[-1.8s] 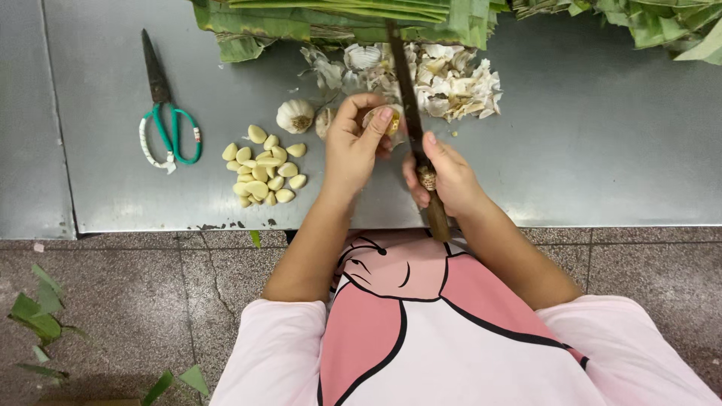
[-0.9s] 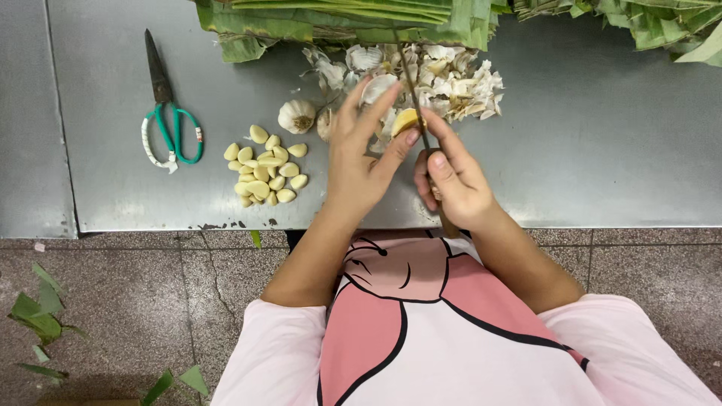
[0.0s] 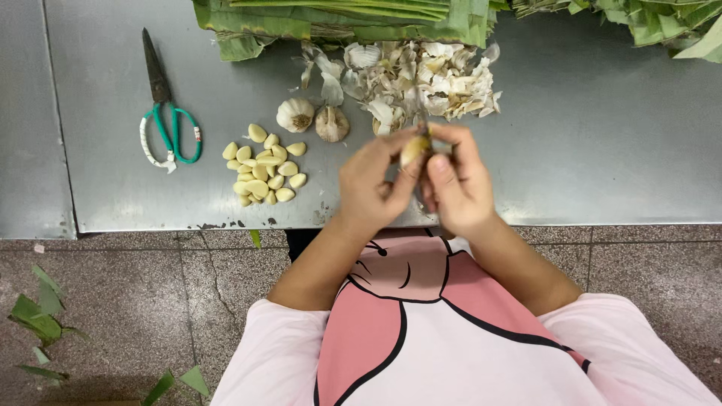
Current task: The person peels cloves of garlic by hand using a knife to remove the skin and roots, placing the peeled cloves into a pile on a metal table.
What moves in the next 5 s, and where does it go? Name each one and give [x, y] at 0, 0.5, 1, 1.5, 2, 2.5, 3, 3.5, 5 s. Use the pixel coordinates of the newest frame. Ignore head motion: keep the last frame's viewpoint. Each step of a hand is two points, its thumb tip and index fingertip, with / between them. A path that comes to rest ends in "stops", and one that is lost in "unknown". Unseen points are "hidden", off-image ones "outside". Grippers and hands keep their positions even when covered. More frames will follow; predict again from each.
long knife with wooden handle: [425, 135] [450, 119] [458, 113] [423, 125] [428, 117] [457, 120] [425, 130] [429, 123] [431, 130]
garlic clove: [415, 150] [421, 118] [395, 112] [401, 119] [402, 121] [404, 114] [410, 114] stops
left hand: [418, 153]/[413, 133] [417, 150]/[414, 108] [396, 135]/[391, 94] [404, 125]/[400, 101] [409, 130]/[400, 108] [392, 123]/[396, 101] [398, 122]/[402, 99] [418, 126]/[408, 85] [402, 112]/[408, 84]
right hand: [436, 159]/[423, 132] [466, 134]/[443, 120] [457, 115]/[466, 73] [428, 148]/[440, 92] [429, 138]/[429, 97] [454, 126]/[458, 78] [443, 150]/[425, 108] [444, 142]/[425, 106] [441, 155]/[433, 111]

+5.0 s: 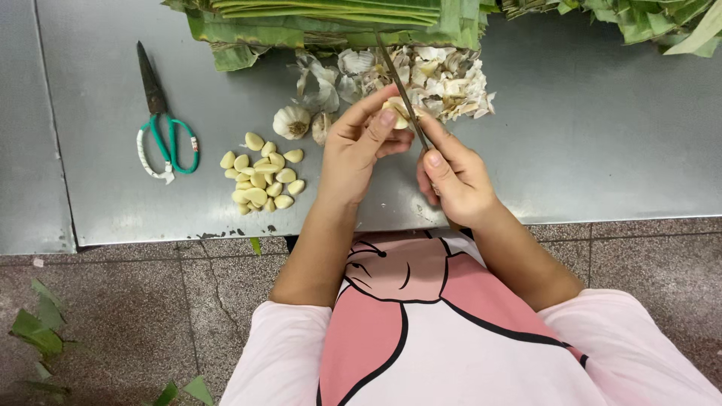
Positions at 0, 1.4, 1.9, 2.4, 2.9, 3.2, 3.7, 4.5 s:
long knife with wooden handle: [420, 131] [412, 143] [430, 128] [407, 141] [418, 133] [416, 132] [426, 130] [470, 103]
garlic clove: [397, 113] hidden [393, 117] [389, 114] [396, 113] [396, 118] [402, 115] [266, 167]
left hand: [390, 114]/[395, 86] [397, 140]/[392, 116] [402, 129]/[390, 104] [385, 125]/[385, 95] [381, 116]/[391, 106] [390, 123]/[393, 125] [398, 132]/[399, 98] [259, 167]/[259, 154]
right hand: [430, 156]/[421, 113] [422, 166]/[412, 117] [447, 146]/[420, 107] [419, 165]/[417, 113] [444, 160]/[415, 116] [430, 158]/[417, 119] [439, 157]/[425, 114] [483, 100]/[457, 92]

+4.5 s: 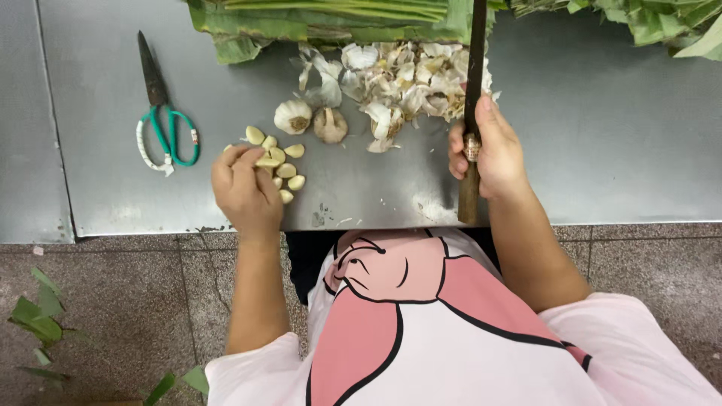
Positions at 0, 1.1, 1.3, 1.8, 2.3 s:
long knife with wooden handle: [474, 99] [454, 112] [455, 102] [458, 102] [480, 102]
partly opened garlic bulb: [384, 121] [410, 123] [417, 127] [422, 154] [444, 142]
left hand: [258, 162]/[259, 149] [412, 127]/[406, 110] [418, 124]/[411, 119] [410, 127]/[425, 140] [384, 81]/[359, 53]
right hand: [488, 96]/[461, 88] [427, 133]/[434, 84] [418, 130]/[428, 85] [430, 148]/[429, 119] [463, 136]/[445, 115]

